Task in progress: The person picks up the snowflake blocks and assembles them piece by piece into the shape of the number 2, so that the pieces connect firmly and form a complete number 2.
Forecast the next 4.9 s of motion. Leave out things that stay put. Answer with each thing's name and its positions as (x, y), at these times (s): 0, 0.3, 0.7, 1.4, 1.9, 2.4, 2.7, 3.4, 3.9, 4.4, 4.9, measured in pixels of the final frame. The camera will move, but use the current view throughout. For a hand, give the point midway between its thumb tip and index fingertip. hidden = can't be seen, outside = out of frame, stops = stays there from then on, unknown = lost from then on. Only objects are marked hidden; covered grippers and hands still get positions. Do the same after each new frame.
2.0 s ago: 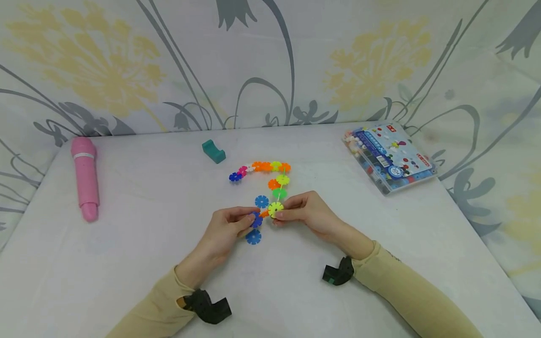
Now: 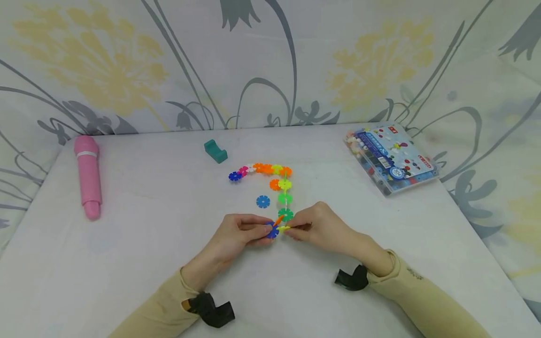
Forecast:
multicolored snowflake block chain: (286, 199) (286, 200) (286, 201) (283, 204) (277, 207) (276, 201) (274, 196) (264, 185) (261, 180) stops
yellow snowflake block: (284, 228) (284, 230) (285, 232) (288, 239) (285, 243) (281, 237) (280, 233) (271, 223) (267, 219) stops
orange snowflake block: (275, 185) (275, 185) (275, 185) (275, 185) (275, 185) (275, 185) (275, 185) (273, 185) (283, 212) (277, 216) (274, 219)
left hand: (273, 225) (274, 226) (275, 228) (280, 231) (282, 231) (281, 226) (278, 222) (269, 213) (265, 208) stops
right hand: (288, 234) (290, 236) (288, 237) (287, 213) (284, 217) (284, 210) (289, 202) (271, 186) (285, 207) (282, 213) (279, 217)

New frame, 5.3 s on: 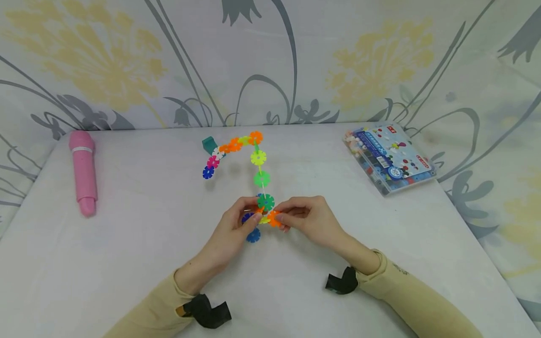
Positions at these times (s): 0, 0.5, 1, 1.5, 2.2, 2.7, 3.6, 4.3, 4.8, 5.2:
multicolored snowflake block chain: (262, 178) (262, 179) (265, 179) (264, 179) (261, 173) (255, 172) (244, 174) (245, 174) (248, 175) (252, 177)
yellow snowflake block: (264, 221) (264, 222) (264, 223) (266, 223) (265, 219) (257, 215) (249, 215) (250, 216) (251, 217) (254, 220)
orange snowflake block: (275, 219) (274, 220) (272, 220) (274, 221) (274, 217) (268, 213) (258, 213) (259, 214) (260, 216) (261, 218)
blue snowflake block: (261, 198) (261, 198) (261, 198) (261, 198) hidden hidden (264, 198) (274, 210) (273, 214) (274, 217)
left hand: (265, 208) (265, 209) (266, 209) (265, 209) (264, 205) (258, 200) (248, 200) (250, 201) (251, 202) (254, 206)
right hand: (278, 215) (277, 216) (277, 217) (277, 217) (277, 213) (277, 201) (266, 200) (280, 212) (278, 216) (278, 218)

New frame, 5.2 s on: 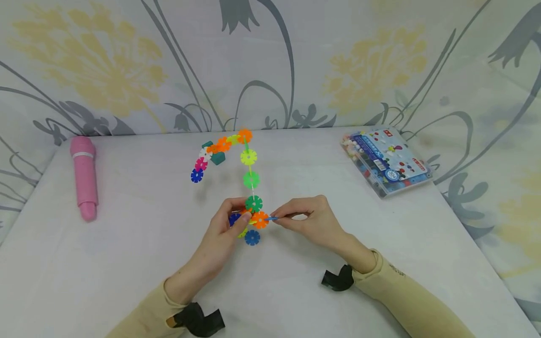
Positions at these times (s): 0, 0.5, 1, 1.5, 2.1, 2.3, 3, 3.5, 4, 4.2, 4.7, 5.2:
multicolored snowflake block chain: (251, 179) (250, 178) (247, 177) (238, 170) (236, 168) (236, 168) (240, 172) (243, 174) (242, 172) (243, 172) (247, 177) (240, 171)
yellow snowflake block: (253, 223) (251, 222) (249, 219) (241, 212) (239, 211) (240, 212) (244, 215) (245, 217) (244, 216) (245, 215) (249, 220) (245, 215)
orange snowflake block: (260, 220) (260, 219) (257, 216) (249, 210) (247, 208) (248, 209) (252, 212) (254, 215) (252, 214) (254, 213) (256, 218) (254, 214)
blue snowflake block: (273, 219) (272, 218) (270, 214) (262, 208) (261, 206) (261, 206) (265, 210) stops
blue snowflake block: (252, 238) (252, 238) (252, 238) (252, 238) (253, 236) (262, 232) (278, 212) (278, 213) (278, 211) (278, 209) (280, 213) (278, 215)
left hand: (253, 208) (252, 206) (249, 203) (241, 198) (238, 197) (238, 197) (243, 200) (245, 202) (245, 201) (245, 201) (248, 204) (244, 199)
right hand: (277, 220) (276, 219) (274, 216) (260, 226) (255, 238) (265, 230) (282, 207) stops

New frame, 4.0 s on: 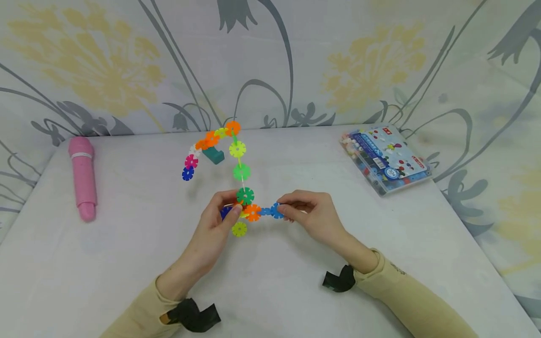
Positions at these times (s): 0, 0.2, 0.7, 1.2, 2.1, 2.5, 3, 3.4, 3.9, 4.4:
multicolored snowflake block chain: (242, 172) (243, 171) (246, 176) (239, 170) (234, 167) (226, 162) (223, 160) (226, 161) (229, 166) (231, 168)
yellow snowflake block: (243, 215) (245, 214) (248, 220) (244, 214) (240, 210) (232, 205) (230, 204) (232, 206) (235, 209) (237, 211)
orange snowflake block: (252, 213) (254, 212) (256, 217) (253, 213) (249, 209) (242, 203) (240, 203) (242, 204) (245, 207) (246, 209)
blue snowflake block: (265, 211) (266, 209) (269, 215) (265, 213) (261, 209) (255, 204) (253, 202) (255, 204) (257, 207) (258, 209)
blue snowflake block: (277, 210) (278, 208) (280, 212) (277, 214) (273, 209) (268, 204) (265, 203) (267, 205) (269, 208) (271, 208)
yellow snowflake block: (239, 229) (239, 229) (239, 229) (239, 229) (239, 229) (239, 229) (240, 230) (267, 221) (287, 206) (285, 209)
left hand: (244, 201) (244, 201) (248, 203) (244, 199) (238, 196) (232, 191) (229, 189) (231, 191) (234, 194) (235, 196)
right hand: (280, 207) (281, 207) (281, 209) (280, 209) (284, 196) (257, 219) (240, 231) (268, 220) (290, 208) (287, 210)

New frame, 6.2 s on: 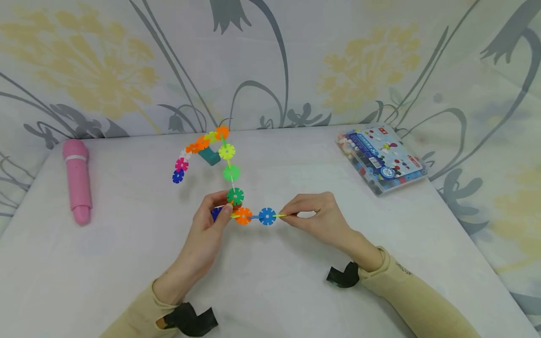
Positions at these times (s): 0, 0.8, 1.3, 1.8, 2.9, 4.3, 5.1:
multicolored snowflake block chain: (232, 174) (228, 169) (227, 170) (232, 172) (231, 176) (252, 200) (257, 205)
yellow snowflake block: (236, 216) (235, 212) (236, 212) (238, 215) (238, 217) (256, 237) (257, 241)
orange snowflake block: (243, 216) (245, 209) (246, 209) (248, 213) (247, 216) (265, 235) (266, 242)
blue snowflake block: (255, 217) (258, 208) (259, 207) (260, 211) (259, 215) (277, 234) (277, 242)
blue snowflake block: (267, 216) (269, 208) (271, 205) (272, 208) (271, 212) (287, 232) (287, 241)
yellow snowflake block: (281, 215) (283, 204) (286, 200) (286, 204) (283, 210) (297, 229) (299, 238)
left hand: (234, 199) (233, 196) (233, 196) (236, 199) (237, 201) (256, 222) (259, 227)
right hand: (284, 218) (285, 207) (284, 202) (286, 205) (283, 210) (301, 228) (305, 239)

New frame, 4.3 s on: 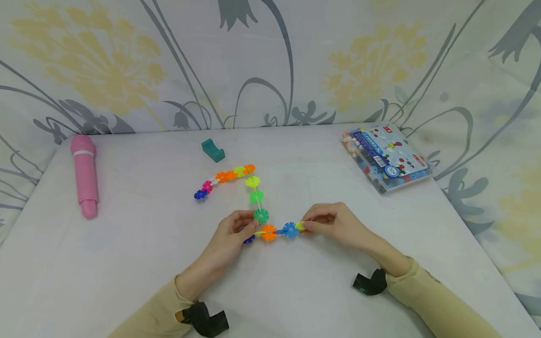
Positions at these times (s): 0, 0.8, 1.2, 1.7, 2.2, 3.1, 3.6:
multicolored snowflake block chain: (256, 197) (261, 202) (260, 202) (264, 202) (265, 202) (267, 204) (269, 206)
yellow snowflake block: (260, 234) (260, 238) (259, 237) (260, 238) (262, 238) (267, 239) (269, 241)
orange snowflake block: (269, 232) (270, 239) (269, 238) (269, 239) (271, 238) (277, 239) (280, 241)
blue snowflake block: (281, 231) (281, 239) (280, 238) (280, 240) (282, 238) (288, 240) (290, 241)
blue snowflake block: (291, 229) (291, 238) (290, 236) (290, 240) (293, 239) (299, 238) (301, 239)
yellow snowflake block: (301, 226) (302, 235) (302, 233) (302, 238) (305, 237) (310, 235) (314, 235)
left hand: (260, 219) (263, 224) (263, 223) (263, 222) (265, 224) (265, 234) (267, 238)
right hand: (304, 226) (308, 237) (306, 236) (305, 241) (307, 241) (311, 239) (313, 237)

